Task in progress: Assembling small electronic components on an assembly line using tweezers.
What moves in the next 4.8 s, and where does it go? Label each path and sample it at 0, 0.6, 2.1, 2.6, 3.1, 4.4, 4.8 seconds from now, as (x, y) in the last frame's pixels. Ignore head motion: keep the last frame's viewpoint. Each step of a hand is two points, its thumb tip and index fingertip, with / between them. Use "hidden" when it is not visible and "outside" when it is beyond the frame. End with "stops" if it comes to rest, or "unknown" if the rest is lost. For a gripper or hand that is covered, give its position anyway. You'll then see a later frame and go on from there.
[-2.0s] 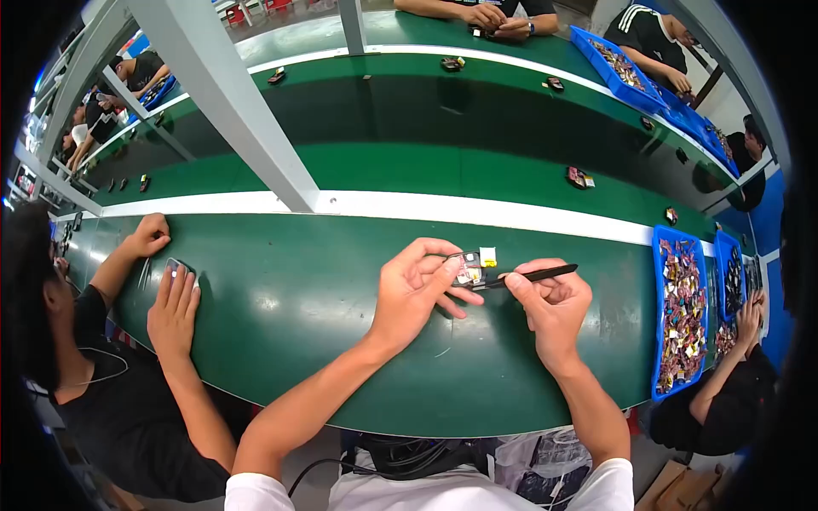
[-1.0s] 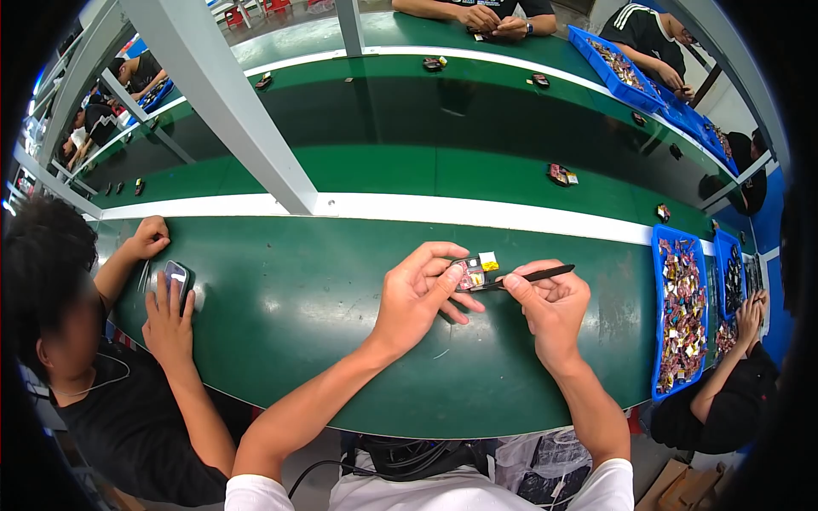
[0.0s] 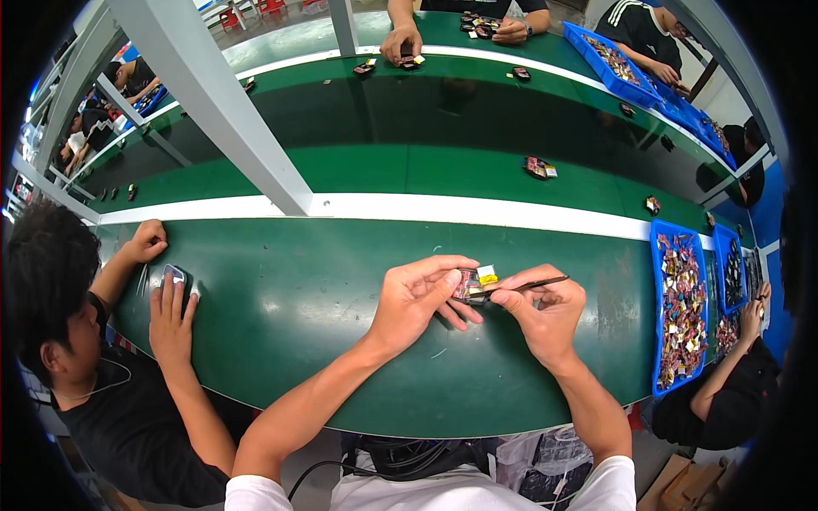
black tweezers: (521, 287) (530, 287) (543, 321) (543, 271) (541, 265) (548, 292) (557, 289)
small black electronic module with battery: (472, 284) (468, 282) (502, 292) (440, 162) (387, 150) stops
small black electronic module with battery: (539, 169) (539, 169) (539, 169) (539, 169) (525, 168) (516, 297) (534, 299)
left hand: (457, 271)/(476, 264) (450, 264)/(467, 260) (484, 283)/(485, 271) (413, 154)/(415, 157) (480, 155)/(471, 154) (493, 286)/(495, 277) (506, 291)/(509, 278)
right hand: (498, 289)/(505, 282) (504, 291)/(513, 280) (503, 312)/(510, 312) (523, 272)/(529, 268) (522, 265)/(529, 265) (526, 294)/(534, 287) (540, 294)/(544, 287)

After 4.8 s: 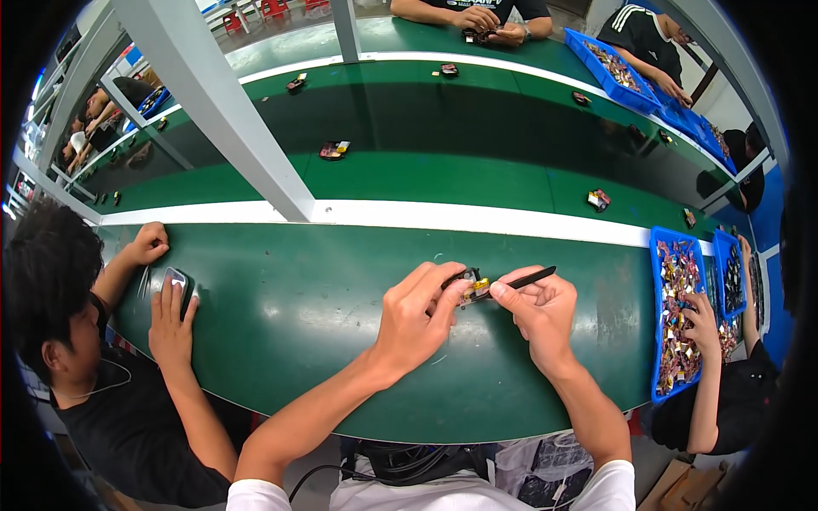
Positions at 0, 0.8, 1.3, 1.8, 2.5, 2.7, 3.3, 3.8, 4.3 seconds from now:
black tweezers: (516, 284) (529, 286) (538, 297) (544, 297) (541, 311) (544, 317) (541, 309) (541, 283) (532, 288)
small black electronic module with battery: (469, 286) (483, 295) (495, 296) (501, 298) (500, 297) (499, 299) (481, 285) (419, 108) (362, 150)
small black electronic module with battery: (598, 201) (598, 201) (598, 201) (598, 201) (598, 201) (598, 201) (598, 201) (598, 201) (567, 194)
left hand: (460, 284)/(463, 271) (470, 282)/(476, 279) (478, 282)/(489, 282) (484, 287)/(495, 278) (484, 287)/(493, 277) (486, 289)/(491, 279) (471, 274)/(473, 269) (435, 121)/(423, 120) (537, 184)/(543, 179)
right hand: (498, 288)/(502, 281) (507, 292)/(512, 286) (511, 301)/(520, 294) (516, 303)/(523, 296) (513, 313)/(526, 306) (512, 317)/(523, 312) (500, 314)/(508, 306) (519, 285)/(528, 277) (513, 291)/(523, 281)

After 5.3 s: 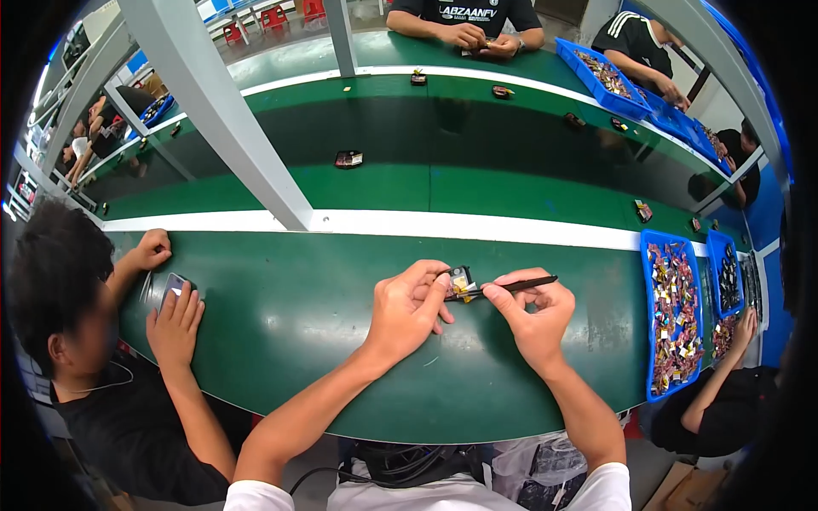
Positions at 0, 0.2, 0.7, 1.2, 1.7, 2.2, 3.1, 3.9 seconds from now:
small black electronic module with battery: (460, 284) (457, 284) (459, 287) (456, 287) (446, 284) (445, 290) (443, 293) (425, 295)
right hand: (490, 288)/(500, 282) (490, 288)/(499, 281) (489, 288)/(495, 284) (488, 289)/(492, 285) (482, 291)/(491, 284) (480, 292)/(487, 287) (480, 296)/(488, 289) (481, 300)/(488, 296)

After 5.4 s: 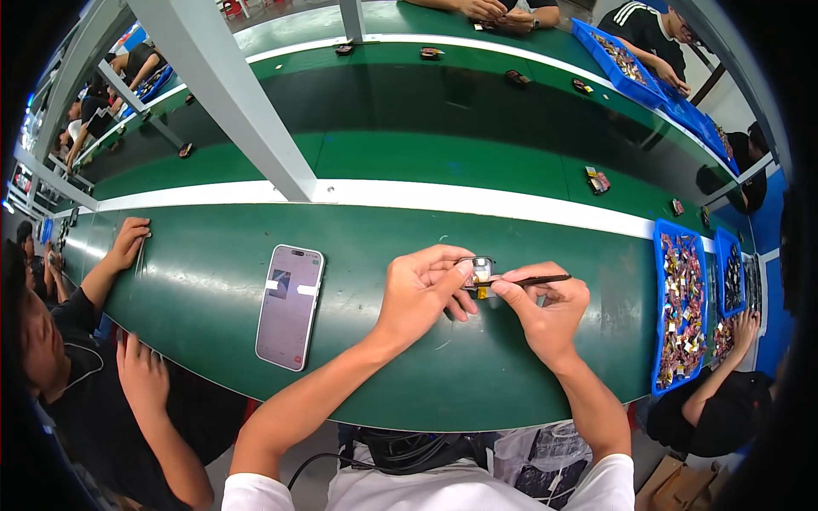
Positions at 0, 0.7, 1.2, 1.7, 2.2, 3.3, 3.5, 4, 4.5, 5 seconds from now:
black tweezers: (524, 282) (528, 284) (530, 286) (534, 283) (532, 286) (520, 308) (517, 308) (524, 290) (524, 262) (521, 263)
small black electronic module with battery: (478, 273) (480, 273) (480, 276) (481, 274) (478, 274) (475, 272) (475, 271) (460, 258) (404, 131) (380, 131)
left hand: (468, 264)/(476, 259) (467, 267)/(476, 253) (468, 269)/(477, 255) (466, 266)/(477, 252) (465, 263)/(476, 255) (471, 267)/(475, 255) (470, 266)/(472, 257) (460, 247)/(461, 244) (416, 114)/(400, 114) (497, 153)/(484, 159)
right hand: (500, 281)/(507, 277) (502, 283)/(511, 278) (501, 286)/(513, 278) (505, 282)/(514, 277) (502, 284)/(512, 280) (493, 298)/(498, 297) (494, 298)/(494, 299) (492, 285)/(504, 280) (504, 261)/(516, 255) (503, 262)/(515, 257)

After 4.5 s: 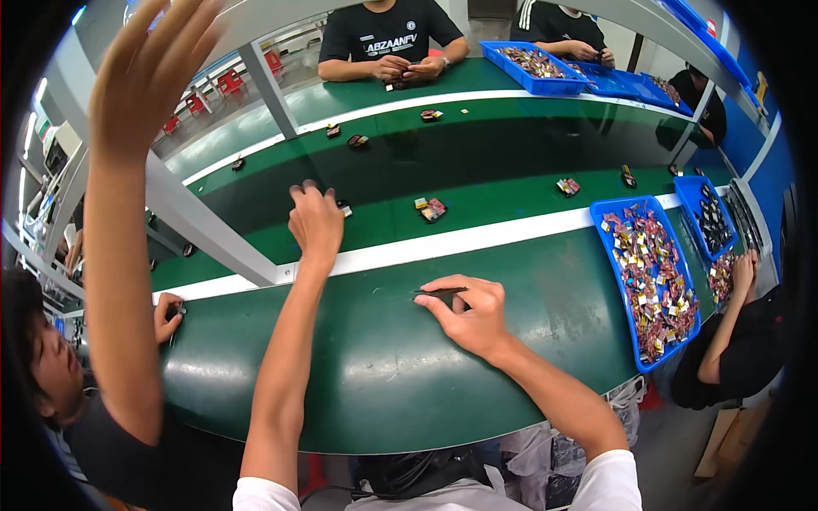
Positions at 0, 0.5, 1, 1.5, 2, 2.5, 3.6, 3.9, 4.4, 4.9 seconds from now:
black tweezers: (442, 293) (440, 294) (441, 296) (444, 294) (453, 304) (458, 310) (472, 299) (476, 299) stops
small black electronic module with battery: (337, 208) (317, 214) stops
small black electronic module with battery: (431, 210) (425, 203) (418, 206) (403, 237) (381, 311) (398, 317) (416, 316) (423, 317) (428, 316) (434, 317)
left hand: (336, 193)/(324, 196) (415, 203)/(406, 212) (409, 203)/(396, 213) (395, 228)/(392, 234) (384, 296)/(388, 297) (405, 306)/(406, 301) (417, 307)/(418, 293) stops
right hand: (423, 297)/(432, 288) (423, 297)/(432, 291) (422, 299)/(431, 292) (426, 301)/(433, 290) (432, 312)/(439, 304) (440, 317)/(448, 308) (459, 303)/(462, 301) stops

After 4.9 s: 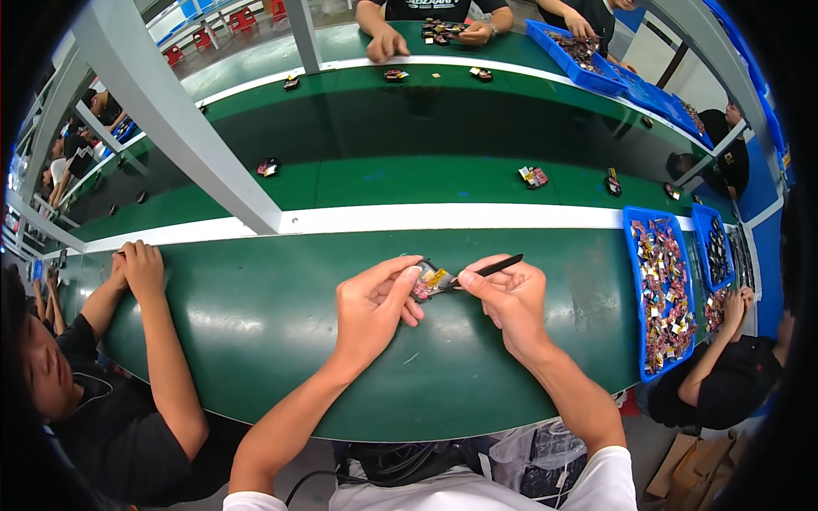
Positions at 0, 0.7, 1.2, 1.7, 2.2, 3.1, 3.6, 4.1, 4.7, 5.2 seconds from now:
black tweezers: (484, 272) (488, 275) (482, 286) (481, 290) (480, 287) (475, 292) (469, 292) (468, 289) (470, 298) (480, 286)
left hand: (414, 275)/(419, 259) (422, 278)/(425, 259) (420, 279)/(435, 270) (418, 281)/(433, 274) (415, 279)/(431, 272) (406, 271)/(417, 263) (408, 275)/(419, 266) (404, 271)/(418, 265) (407, 278)/(421, 273) (407, 280)/(419, 263)
right hand: (465, 276)/(469, 272) (468, 278)/(472, 273) (460, 289)/(466, 284) (457, 294)/(460, 289) (452, 292)/(459, 285) (447, 296)/(457, 285) (442, 297)/(450, 289) (442, 293)/(448, 288) (441, 301)/(445, 300) (446, 294)/(454, 285)

